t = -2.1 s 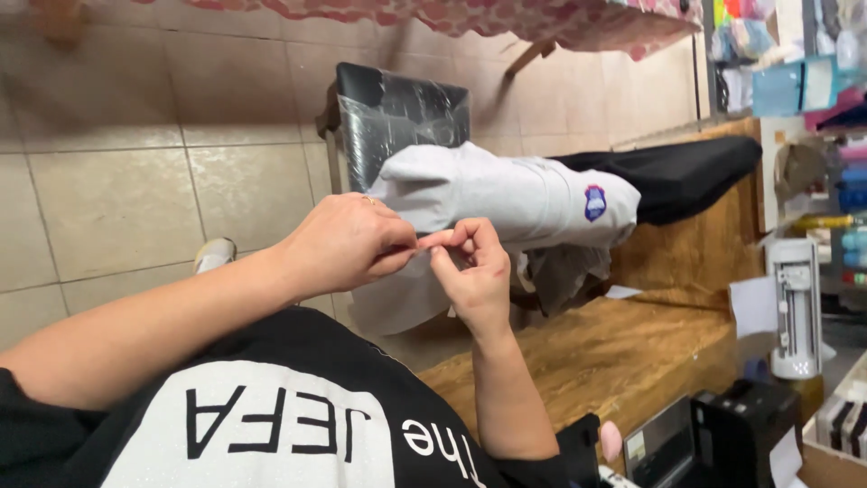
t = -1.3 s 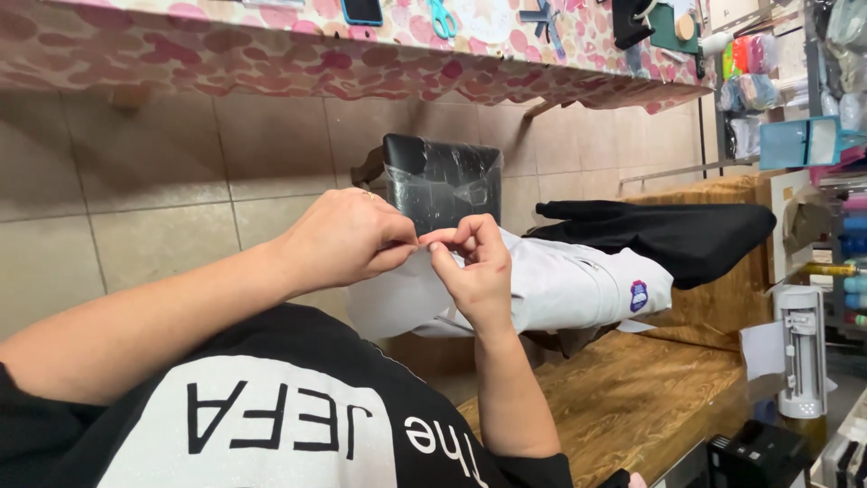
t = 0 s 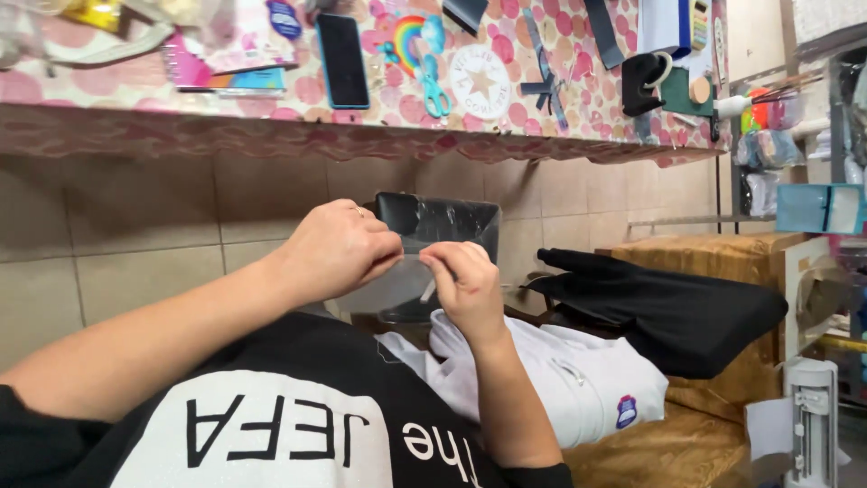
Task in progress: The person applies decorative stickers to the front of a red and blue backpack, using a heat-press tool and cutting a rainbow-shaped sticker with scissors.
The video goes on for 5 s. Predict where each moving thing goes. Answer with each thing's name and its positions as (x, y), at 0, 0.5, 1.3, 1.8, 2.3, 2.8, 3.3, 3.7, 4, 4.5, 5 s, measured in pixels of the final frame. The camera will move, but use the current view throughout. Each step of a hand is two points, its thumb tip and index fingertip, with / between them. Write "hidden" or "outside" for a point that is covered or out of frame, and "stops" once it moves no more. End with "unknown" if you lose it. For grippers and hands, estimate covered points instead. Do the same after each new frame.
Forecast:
clear plastic film sheet: (390, 287) (429, 231) (570, 74) stops
turquoise-handled scissors: (431, 81) (431, 81) (431, 81) (433, 83) (452, 81) (479, 49) outside outside outside outside outside
rainbow and butterfly transfer sheet: (409, 43) (409, 43) (409, 43) (409, 43) (409, 43) (422, 50) outside outside (410, 4) outside outside
left hand: (396, 255)/(376, 258) (467, 170)/(449, 175) (398, 69)/(386, 25) (389, 56)/(384, 24) (393, 70)/(381, 27) (397, 63)/(397, 55) outside outside (420, 29)/(408, 19) outside outside
right hand: (426, 256)/(421, 256) (512, 173)/(506, 171) (516, 76)/(525, 63) (433, 124)/(443, 120) (452, 120)/(453, 118) (465, 88)/(471, 81) (463, 1)/outside outside (465, 16)/(475, 16) (477, 44)/(469, 70) (476, 47)/(473, 68)

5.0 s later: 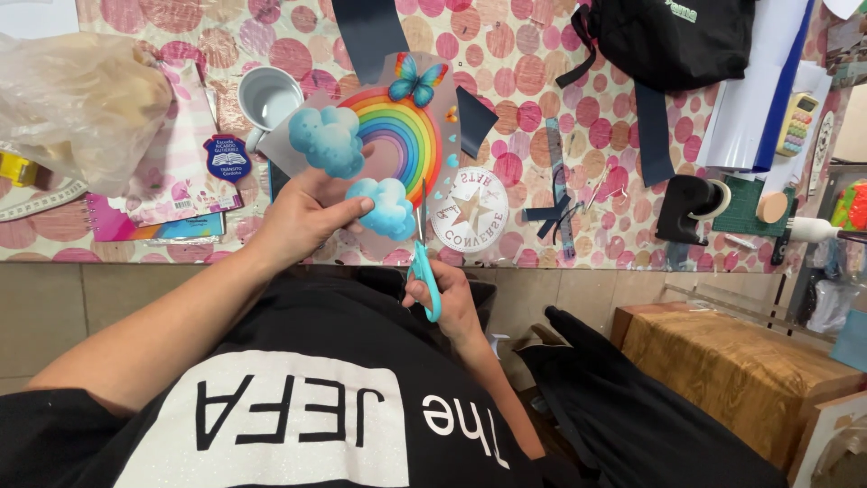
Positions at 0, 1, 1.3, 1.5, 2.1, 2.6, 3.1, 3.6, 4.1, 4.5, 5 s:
turquoise-handled scissors: (420, 249) (422, 254) (427, 251) (429, 248) (428, 255) (427, 256) (430, 254) (441, 255) (433, 253) (432, 245) (417, 235)
rainbow and butterfly transfer sheet: (371, 149) (379, 157) (381, 156) (380, 155) (383, 156) (384, 158) (378, 151) (395, 162) (397, 163) (410, 157) (390, 171)
left hand: (379, 199)/(374, 171) (385, 212)/(385, 191) (393, 214)/(395, 196) (395, 214)/(395, 201) (412, 211)/(408, 208) (414, 220)/(413, 217) (393, 220)/(392, 222) (357, 201)/(366, 179) (352, 197)/(365, 171) (367, 186)/(379, 156) (379, 217)/(371, 201)
right hand: (404, 281)/(406, 289) (402, 283)/(407, 294) (404, 275)/(406, 287) (405, 272)/(406, 285) (404, 261)/(405, 279) (402, 258)/(405, 277) (405, 272)/(402, 283) (426, 284)/(427, 299) (423, 283)/(427, 296) (422, 276)/(429, 295) (404, 256)/(409, 274)

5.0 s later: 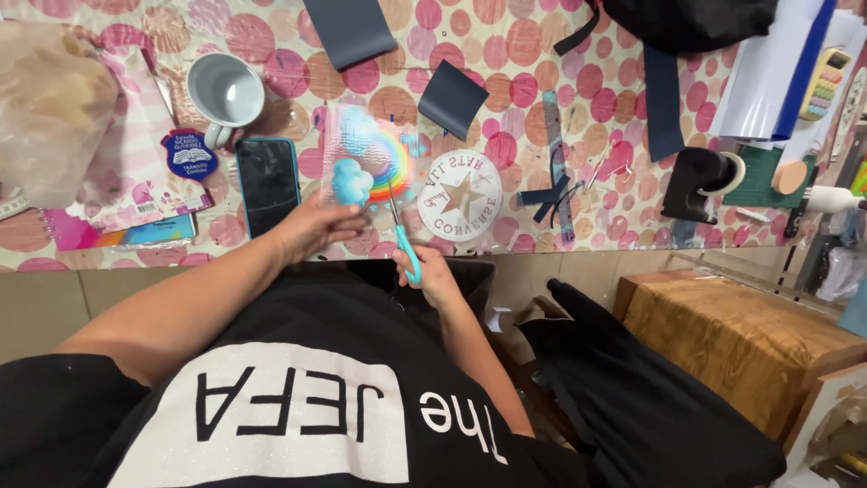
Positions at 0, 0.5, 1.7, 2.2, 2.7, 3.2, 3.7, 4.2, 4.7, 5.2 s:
turquoise-handled scissors: (401, 230) (390, 240) (445, 267) (464, 308) outside outside outside outside outside outside
small blue heart sticker piece: hidden hidden (352, 235) (395, 300) outside outside outside outside outside outside
left hand: (361, 210)/(353, 191) (364, 218)/(349, 195) (338, 237)/(340, 226) (382, 318)/(389, 292) (328, 486)/(333, 484) outside outside outside outside outside
right hand: (390, 251)/(396, 268) (381, 257)/(386, 275) (421, 299)/(427, 286) (401, 308)/(436, 294) outside outside outside outside outside outside

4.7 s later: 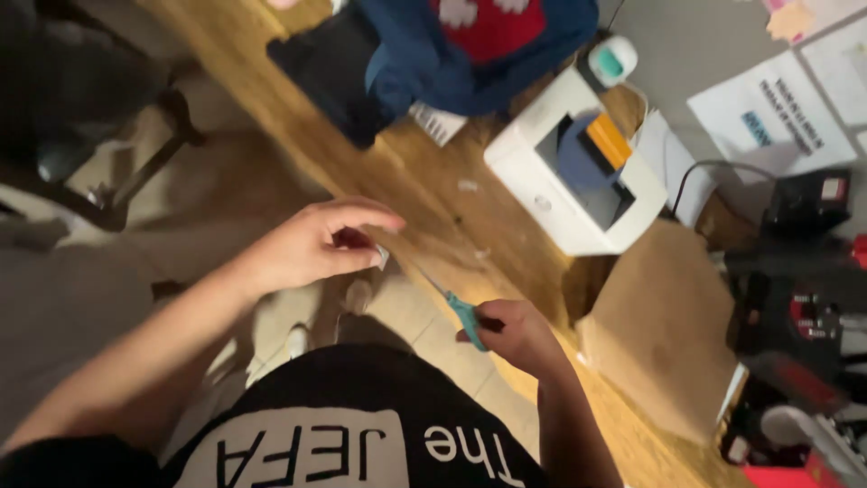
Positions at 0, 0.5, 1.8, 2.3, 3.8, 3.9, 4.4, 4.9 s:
turquoise-handled scissors: (452, 300) (481, 217) (499, 175) stops
small blue heart sticker piece: (382, 256) (434, 101) (457, 1) outside outside stops
left hand: (378, 257)/(402, 223) (433, 106)/(422, 66) (458, 3)/outside outside (430, 14)/(436, 12) stops
right hand: (471, 342)/(469, 326) (492, 219)/(492, 220) (489, 43)/(488, 38) (486, 37)/(482, 25) outside outside outside outside

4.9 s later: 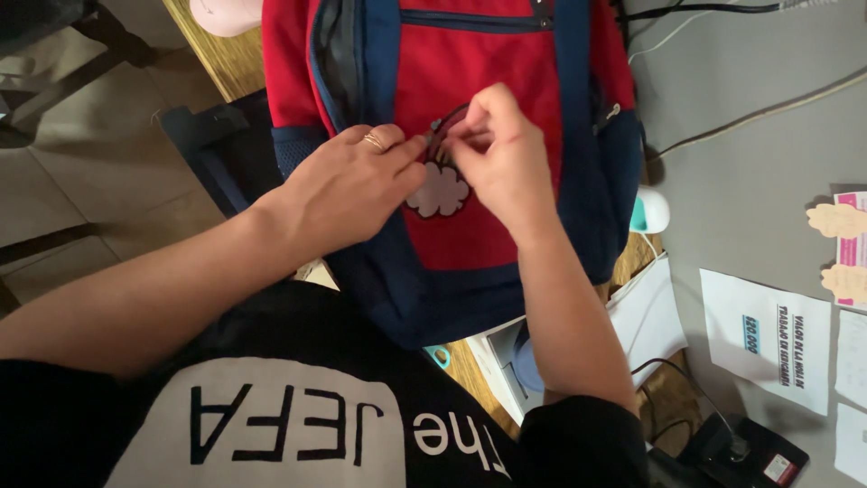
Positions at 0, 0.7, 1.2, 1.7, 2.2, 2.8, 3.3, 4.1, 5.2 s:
turquoise-handled scissors: (438, 355) (438, 355) (438, 355) (419, 330) (422, 325) (460, 392) (415, 375) (414, 390) (440, 340)
small blue heart sticker piece: (432, 142) (432, 150) (438, 271) (413, 285) (409, 277) (434, 317) (407, 347) (406, 354) (369, 307)
left hand: (399, 184)/(415, 171) (375, 165)/(401, 167) (424, 268)/(429, 262) (393, 286)/(398, 284) (394, 279)/(396, 277) (420, 320)/(417, 325) (395, 350)/(392, 355) (396, 356)/(390, 361) (355, 314)/(357, 310)
right hand: (449, 140)/(471, 128) (440, 156)/(467, 148) (449, 269)/(481, 251) (417, 373)/(425, 357) (418, 364)/(422, 358) (446, 454)/(435, 428) (413, 455)/(405, 410) (414, 469)/(400, 419) (445, 360)/(450, 353)

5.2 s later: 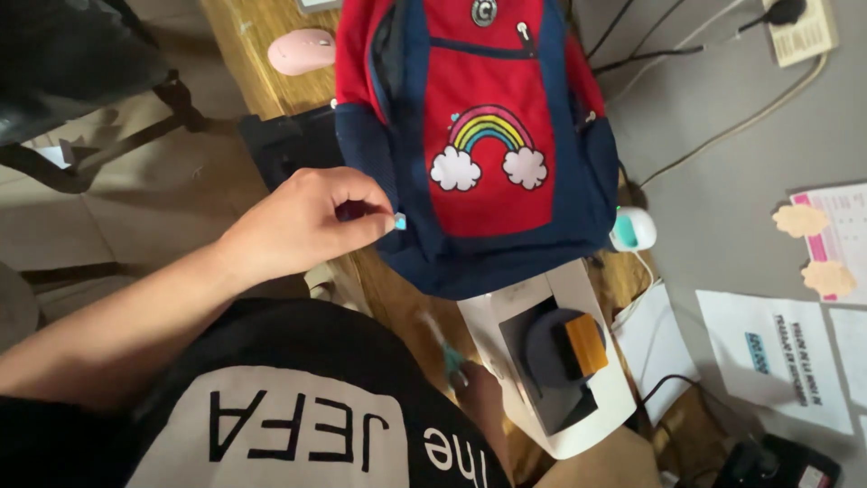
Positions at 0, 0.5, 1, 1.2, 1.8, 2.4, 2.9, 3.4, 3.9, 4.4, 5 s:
small blue heart sticker piece: (400, 221) (440, 213) (446, 139) (446, 136) stops
left hand: (389, 222)/(390, 226) (438, 212)/(422, 209) (426, 141)/(425, 152) (423, 143)/(430, 144) (418, 144)/(431, 137) (419, 147)/(439, 136) (419, 150)/(439, 133) (416, 150)/(438, 133) (413, 148)/(439, 131) (413, 145)/(438, 129) (349, 237)/(348, 235)
right hand: (453, 376)/(459, 370) (453, 250)/(460, 225) (470, 132)/(466, 125) (461, 127)/(454, 119) (451, 123)/(466, 118) (452, 124)/(469, 119) (455, 124)/(478, 115) (458, 128)/(477, 123) (456, 127)/(477, 122) (465, 128)/(486, 122) (477, 316)/(495, 311)

